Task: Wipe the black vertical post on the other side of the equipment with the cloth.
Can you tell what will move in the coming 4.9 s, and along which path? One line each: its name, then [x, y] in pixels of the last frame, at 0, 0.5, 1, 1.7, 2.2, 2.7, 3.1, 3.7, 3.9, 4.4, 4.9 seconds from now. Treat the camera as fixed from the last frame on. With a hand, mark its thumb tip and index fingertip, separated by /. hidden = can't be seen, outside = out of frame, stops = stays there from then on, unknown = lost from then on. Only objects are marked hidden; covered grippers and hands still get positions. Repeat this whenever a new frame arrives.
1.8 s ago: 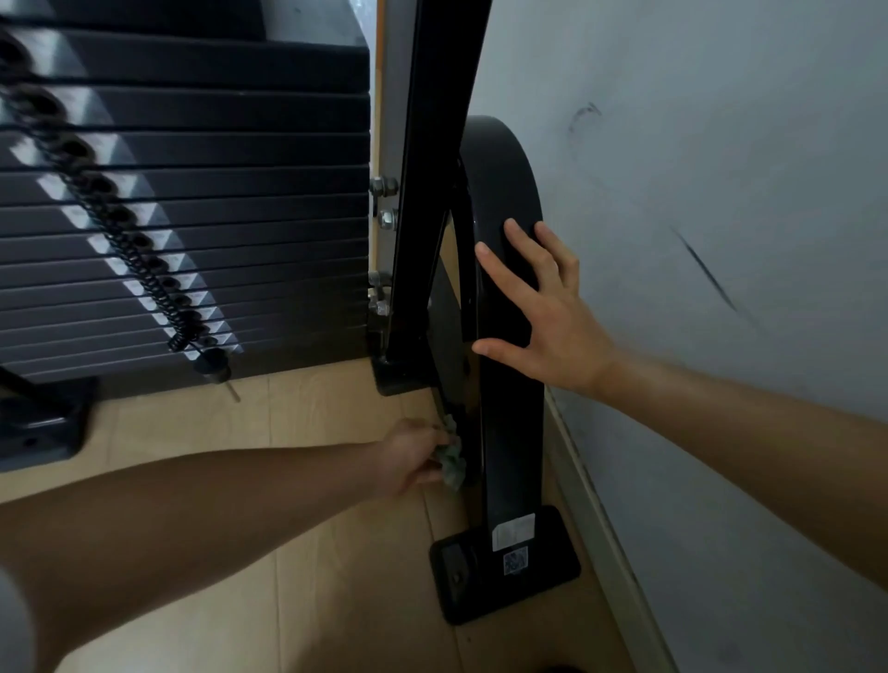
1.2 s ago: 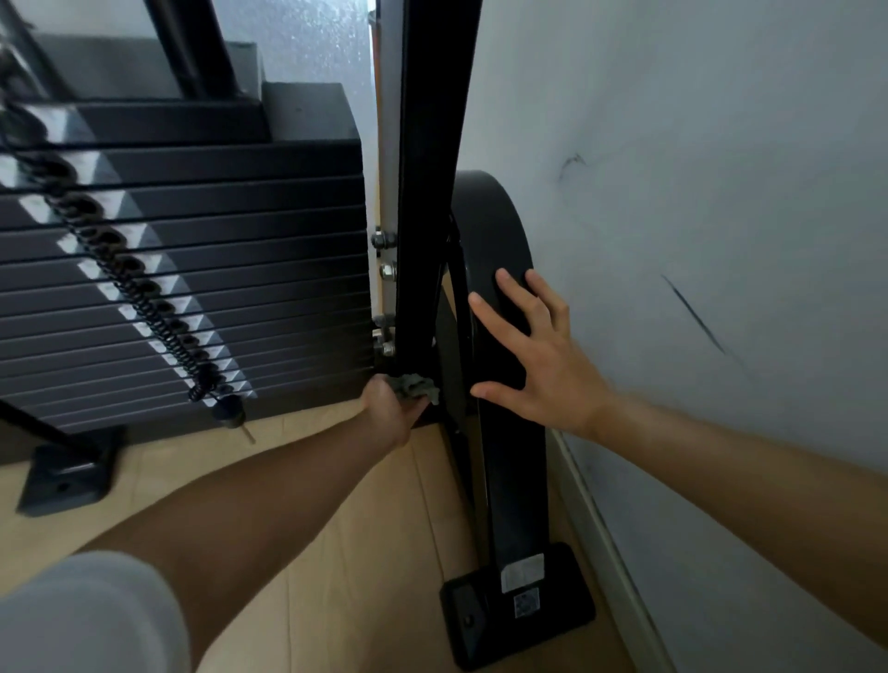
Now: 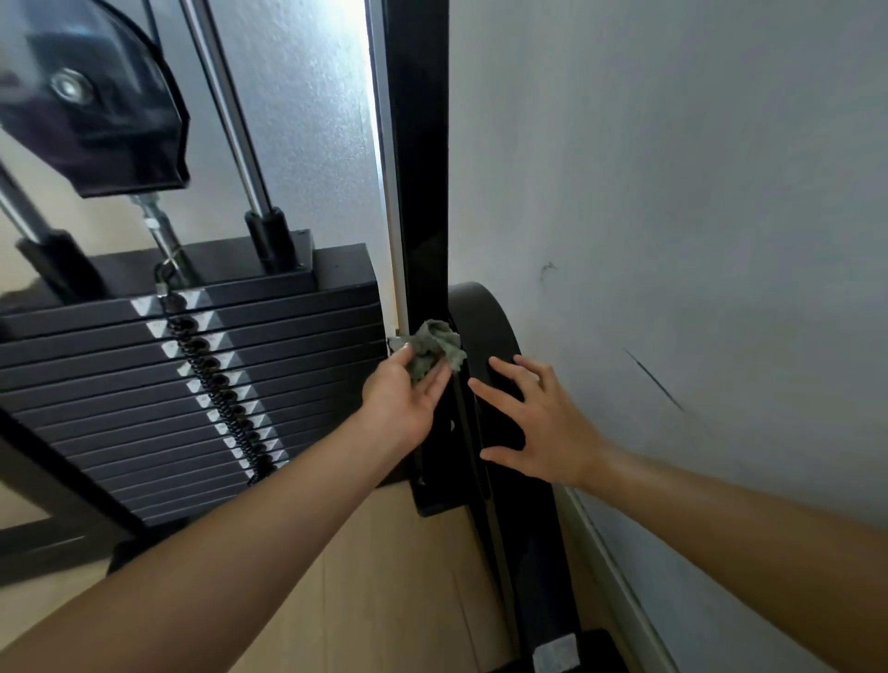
gray-green cloth: [434, 346] [432, 304] [419, 244] [420, 225] [413, 44] outside outside hidden hidden hidden hidden
left hand: [419, 347]/[428, 346] [410, 296]/[417, 301] [389, 238]/[371, 226] [378, 205]/[381, 196] [383, 22]/outside outside unknown
right hand: [479, 450]/[474, 380] [448, 303]/[445, 297] [461, 231]/[467, 227] [445, 239]/[452, 199] [446, 48]/[454, 13] outside outside unknown

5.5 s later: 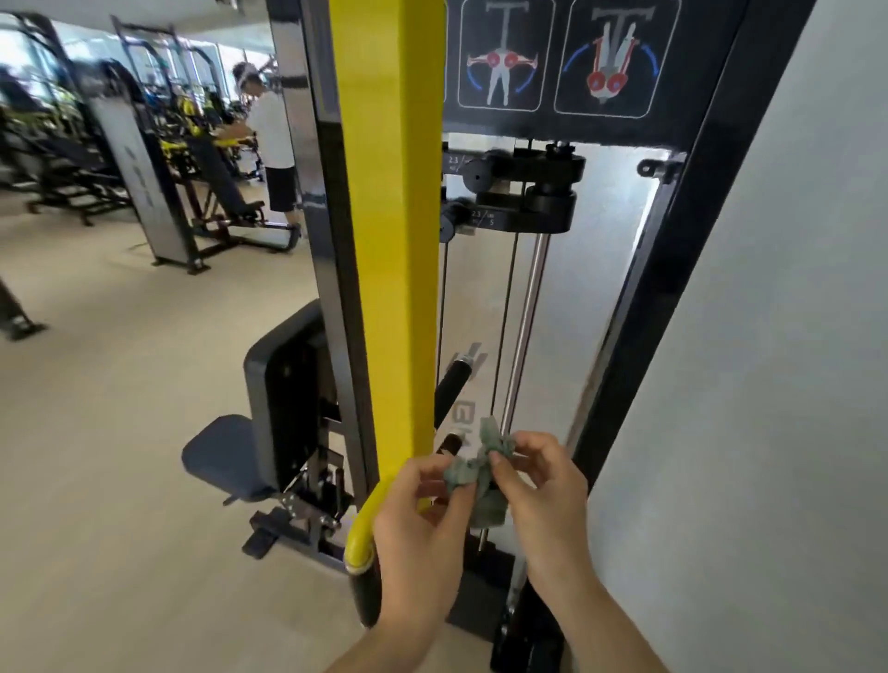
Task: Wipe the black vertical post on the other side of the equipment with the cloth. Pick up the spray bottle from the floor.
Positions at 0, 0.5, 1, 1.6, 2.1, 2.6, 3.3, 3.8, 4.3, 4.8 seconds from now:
gray-green cloth: [481, 472] [385, 461] [395, 360] [259, 441] [94, 592] [35, 558] [3, 449] [64, 373] [164, 315] [264, 302]
left hand: [469, 479]/[461, 467] [356, 440]/[353, 426] [363, 337]/[357, 323] [235, 406]/[243, 392] [99, 549]/[114, 540] outside outside/[2, 434] [45, 378]/[37, 380] [157, 306]/[162, 303] [268, 296]/[271, 295]
right hand: [489, 457]/[497, 444] [408, 458]/[419, 440] [427, 348]/[434, 323] [274, 450]/[295, 452] [119, 597]/[140, 547] [68, 531]/[84, 535] [13, 443]/[22, 452] [85, 367]/[81, 370] [177, 318]/[182, 318] [268, 300]/[282, 304]

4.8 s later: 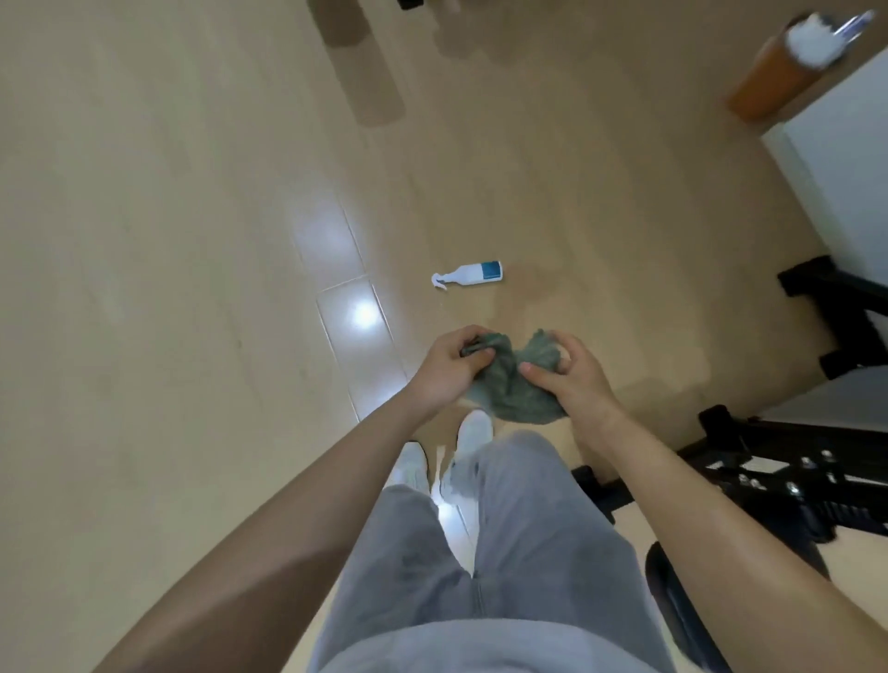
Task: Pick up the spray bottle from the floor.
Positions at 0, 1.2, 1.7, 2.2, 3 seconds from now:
gray-green cloth: [513, 377] [504, 316] [552, 317] [597, 366] [617, 346]
white spray bottle with blue label: [470, 275] [478, 267] [535, 263] [606, 330] [633, 331]
left hand: [488, 353]/[503, 347] [445, 275]/[438, 279] [522, 266]/[520, 263] [598, 330]/[600, 332] [621, 339]/[620, 343]
right hand: [519, 367]/[538, 338] [506, 313]/[507, 312] [557, 318]/[558, 317] [603, 368]/[604, 367] [618, 345]/[624, 340]

